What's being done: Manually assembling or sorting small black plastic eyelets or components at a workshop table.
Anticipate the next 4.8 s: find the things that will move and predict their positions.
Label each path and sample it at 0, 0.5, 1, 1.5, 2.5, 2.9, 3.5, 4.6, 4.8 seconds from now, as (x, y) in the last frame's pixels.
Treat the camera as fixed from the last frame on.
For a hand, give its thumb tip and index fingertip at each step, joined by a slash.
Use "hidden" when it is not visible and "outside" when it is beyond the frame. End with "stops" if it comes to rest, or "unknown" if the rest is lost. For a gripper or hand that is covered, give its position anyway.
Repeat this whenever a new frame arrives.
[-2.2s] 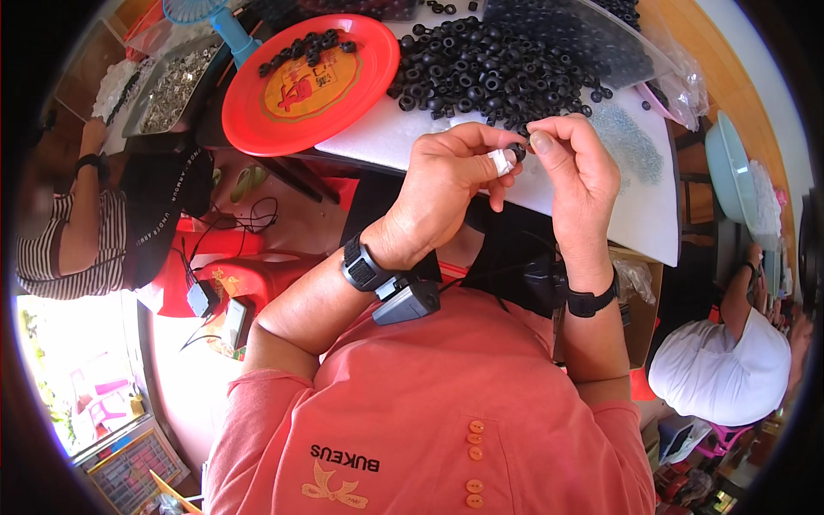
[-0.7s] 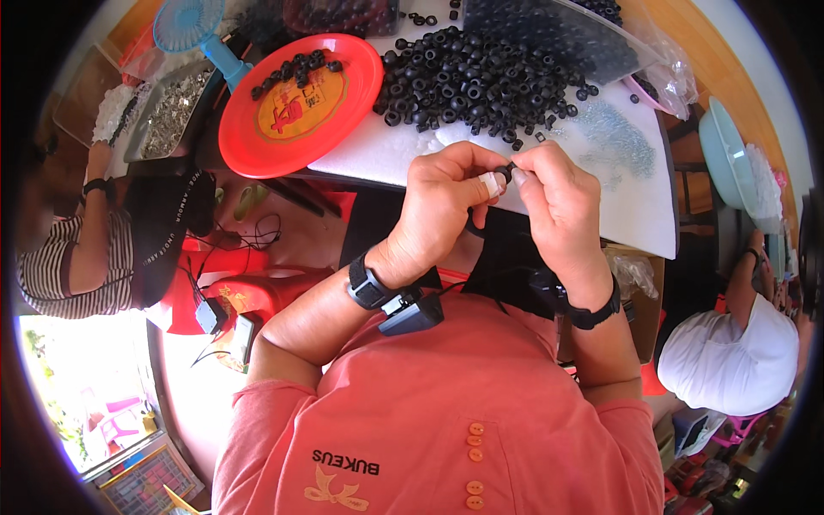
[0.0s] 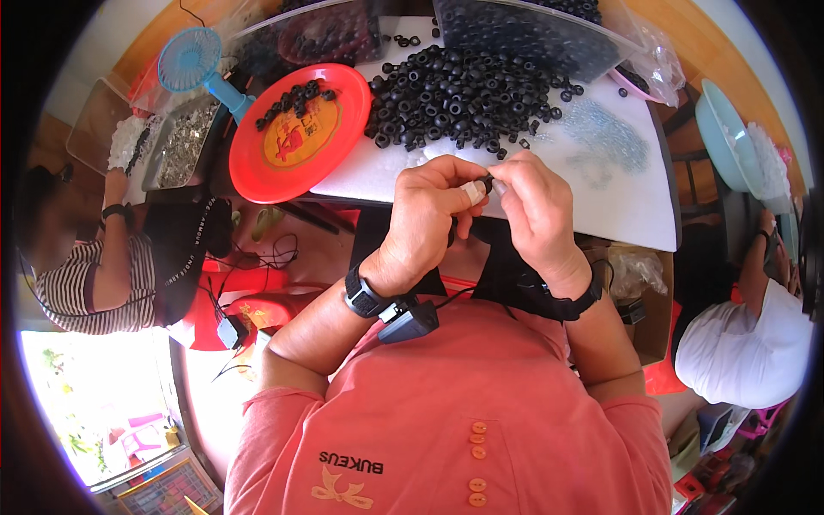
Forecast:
round black plastic bead: (485, 184) (484, 184) (489, 192) (483, 192) hidden hidden (478, 190) (318, 112) hidden
left hand: (478, 181)/(484, 177) (474, 182)/(483, 177) (481, 191)/(489, 199) (474, 189)/(483, 199) (450, 206)/(471, 183) (466, 207)/(479, 187) (465, 199)/(472, 186) (337, 125)/(328, 105) (424, 138)/(435, 110)
right hand: (509, 187)/(500, 174) (487, 206)/(492, 188) (486, 197)/(498, 186) (474, 191)/(485, 182) (478, 195)/(489, 184) (482, 196)/(483, 186) (492, 185)/(500, 187) (570, 191)/(571, 187) (578, 173)/(581, 171)

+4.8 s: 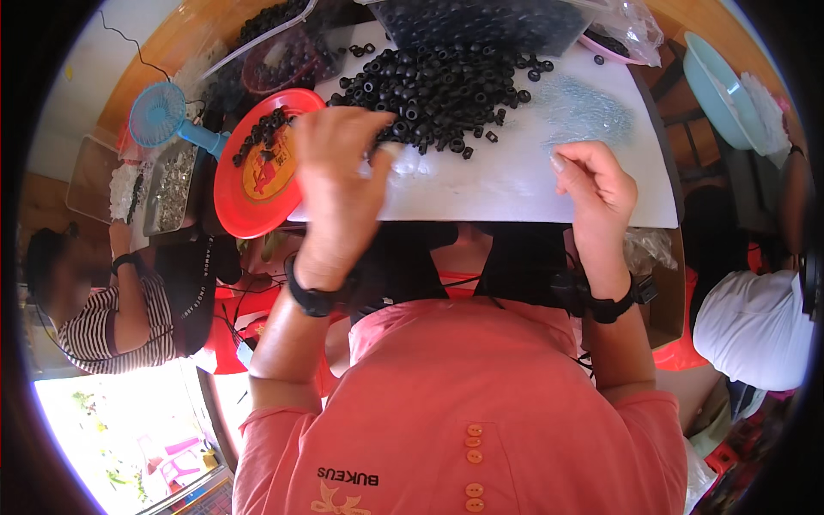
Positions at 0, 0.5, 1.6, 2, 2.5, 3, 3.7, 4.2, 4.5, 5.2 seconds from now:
round black plastic bead: hidden hidden hidden hidden hidden hidden (395, 143) (437, 186) (441, 184) (465, 183)
small translucent plastic piece: hidden hidden (510, 164) (479, 176) (488, 181) (486, 182) (489, 182) (477, 187) stops
left hand: (383, 151)/(387, 122) (472, 176)/(488, 147) (495, 163)/(497, 159) (463, 168)/(462, 172) (396, 116)/(402, 106) (404, 117)/(409, 103) (404, 144)/(408, 131) (427, 191)/(439, 175) (424, 190)/(439, 173) (458, 193)/(463, 178)
right hand: (555, 159)/(558, 156) (549, 161)/(552, 157) (530, 168)/(529, 159) (493, 178)/(494, 174) (503, 176)/(506, 171) (500, 179)/(504, 172) (501, 182)/(506, 177) (489, 182)/(495, 176) (488, 182)/(494, 176) (476, 181)/(479, 174)

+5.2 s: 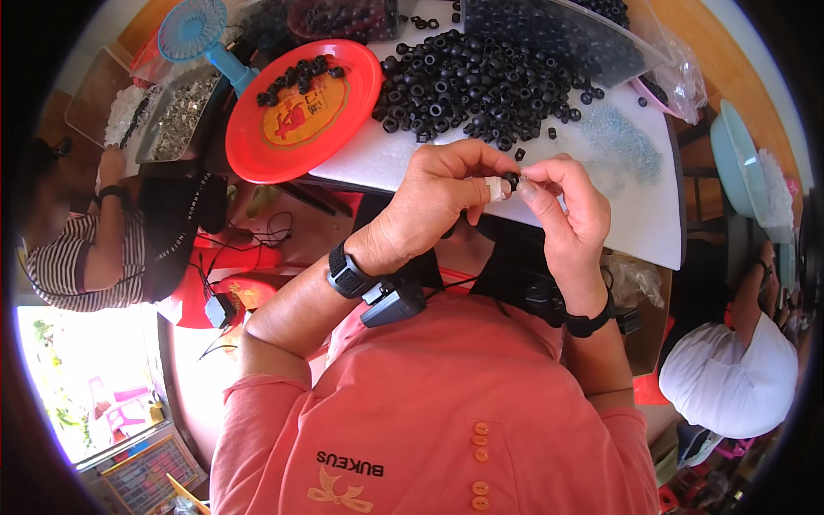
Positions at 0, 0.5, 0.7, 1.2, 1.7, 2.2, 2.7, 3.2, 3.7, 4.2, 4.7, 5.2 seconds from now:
round black plastic bead: (510, 180) (491, 172) (491, 170) (488, 171) (497, 170) (500, 170) (495, 173) (497, 172) (491, 174) stops
small black plastic insert: (520, 153) (520, 153) (520, 153) (517, 155) (520, 158) (518, 154) (498, 162) (503, 165) (497, 165) (501, 168) (491, 169) hidden
left hand: (503, 188)/(508, 175) (484, 174)/(489, 166) (484, 173)/(490, 163) (480, 175)/(495, 159) (489, 170)/(504, 158) (493, 173)/(502, 164) (494, 176)/(500, 166) (495, 176)/(497, 165) (489, 174)/(492, 167) (491, 180)/(492, 171) (481, 175)/(484, 166) (481, 174)/(489, 163)
right hand: (526, 182)/(530, 175) (557, 164)/(559, 156) (536, 155)/(541, 156) (532, 162)/(531, 160) (527, 162)/(525, 156) (532, 160)/(531, 149) (511, 165)/(512, 160) (516, 163)/(514, 163) (508, 167)/(506, 165) (518, 178)/(512, 168) (513, 177)/(504, 161) (487, 183)/(499, 178)

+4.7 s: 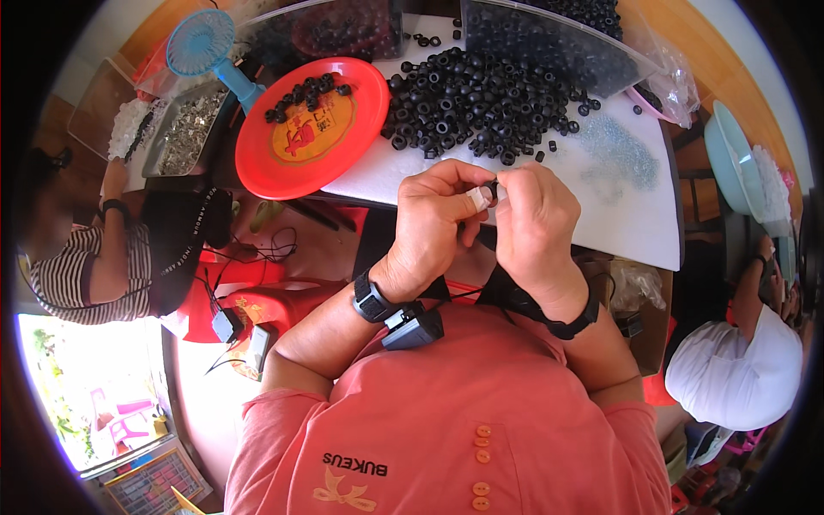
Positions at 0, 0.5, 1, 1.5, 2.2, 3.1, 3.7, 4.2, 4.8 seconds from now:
round black plastic bead: (491, 189) (495, 189) (502, 203) (479, 203) hidden hidden hidden hidden hidden
left hand: (485, 190)/(488, 181) (485, 189)/(492, 178) (496, 199)/(501, 203) (459, 202)/(462, 196) (450, 209)/(481, 187) (474, 193)/(479, 180) (482, 192)/(486, 188) stops
right hand: (516, 191)/(507, 177) (491, 197)/(503, 192) (485, 214)/(515, 204) (464, 211)/(488, 198) (476, 203)/(494, 192) (494, 184)/(497, 183) (502, 182)/(505, 186) (498, 186)/(502, 190) (499, 187)/(503, 192)

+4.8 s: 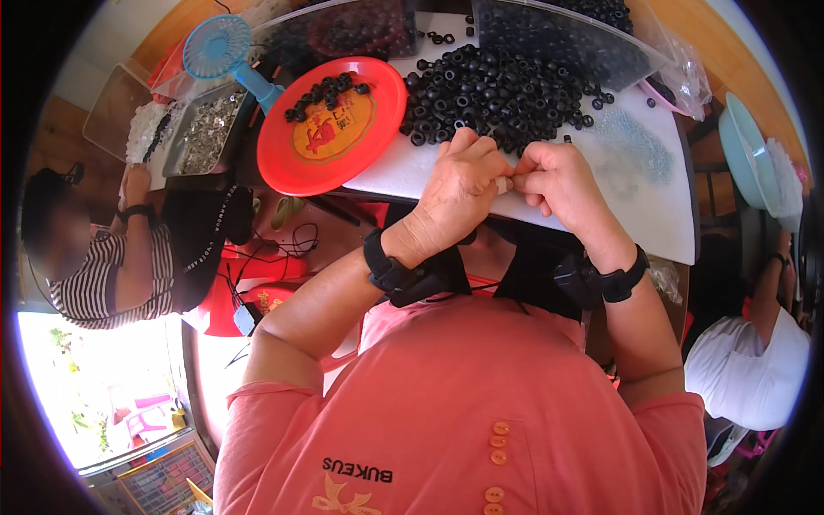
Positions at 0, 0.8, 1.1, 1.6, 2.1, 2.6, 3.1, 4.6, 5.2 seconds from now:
round black plastic bead: hidden hidden hidden hidden hidden hidden (501, 183) (470, 170) (471, 173)
left hand: (501, 183)/(506, 176) (497, 191)/(501, 182) (493, 189)/(496, 181) (496, 193)/(501, 184) (496, 179)/(496, 173) (491, 178)/(498, 169) (489, 189)/(502, 174) (459, 179)/(471, 159) (459, 176)/(472, 163)
right hand: (518, 181)/(522, 186) (514, 190)/(518, 191) (516, 185)/(515, 185) (515, 193)/(515, 191) (513, 172)/(509, 174) (513, 180)/(512, 177) (519, 180)/(516, 179) (506, 181)/(508, 181) (493, 181)/(493, 182)

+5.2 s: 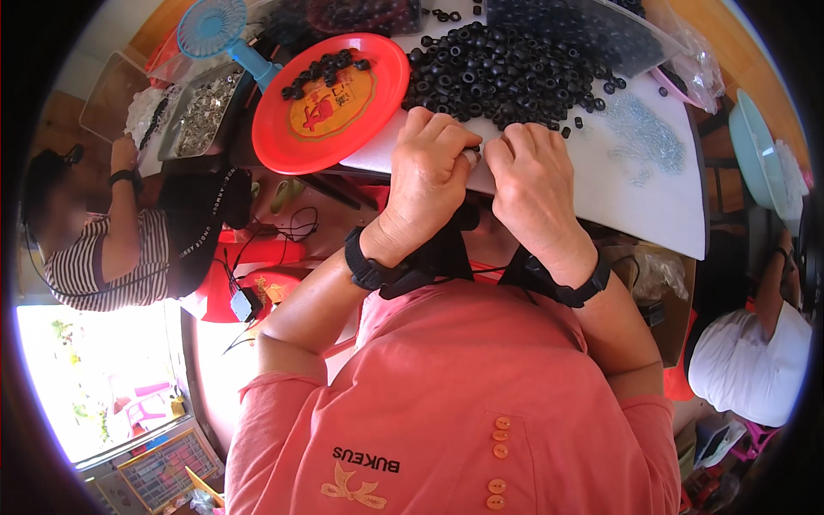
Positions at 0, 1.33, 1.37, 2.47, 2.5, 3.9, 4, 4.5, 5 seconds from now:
round black plastic bead: (474, 152) (475, 158) (472, 157) (488, 151) (491, 150) (497, 159) stops
small black plastic insert: hidden (493, 146) (493, 146) (498, 124) (498, 125) (503, 152) stops
left hand: (461, 155)/(475, 141) (468, 161)/(477, 144) (466, 160)/(475, 143) (478, 155)/(486, 142) (482, 155)/(490, 142) (493, 162)/(498, 154) stops
right hand: (497, 161)/(497, 162) (512, 153)/(514, 153) (511, 152)/(512, 153) (514, 133)/(515, 124) (514, 132)/(516, 122) (512, 155)/(513, 147) (518, 154)/(517, 143) (520, 159)/(512, 146) (514, 170)/(514, 155)

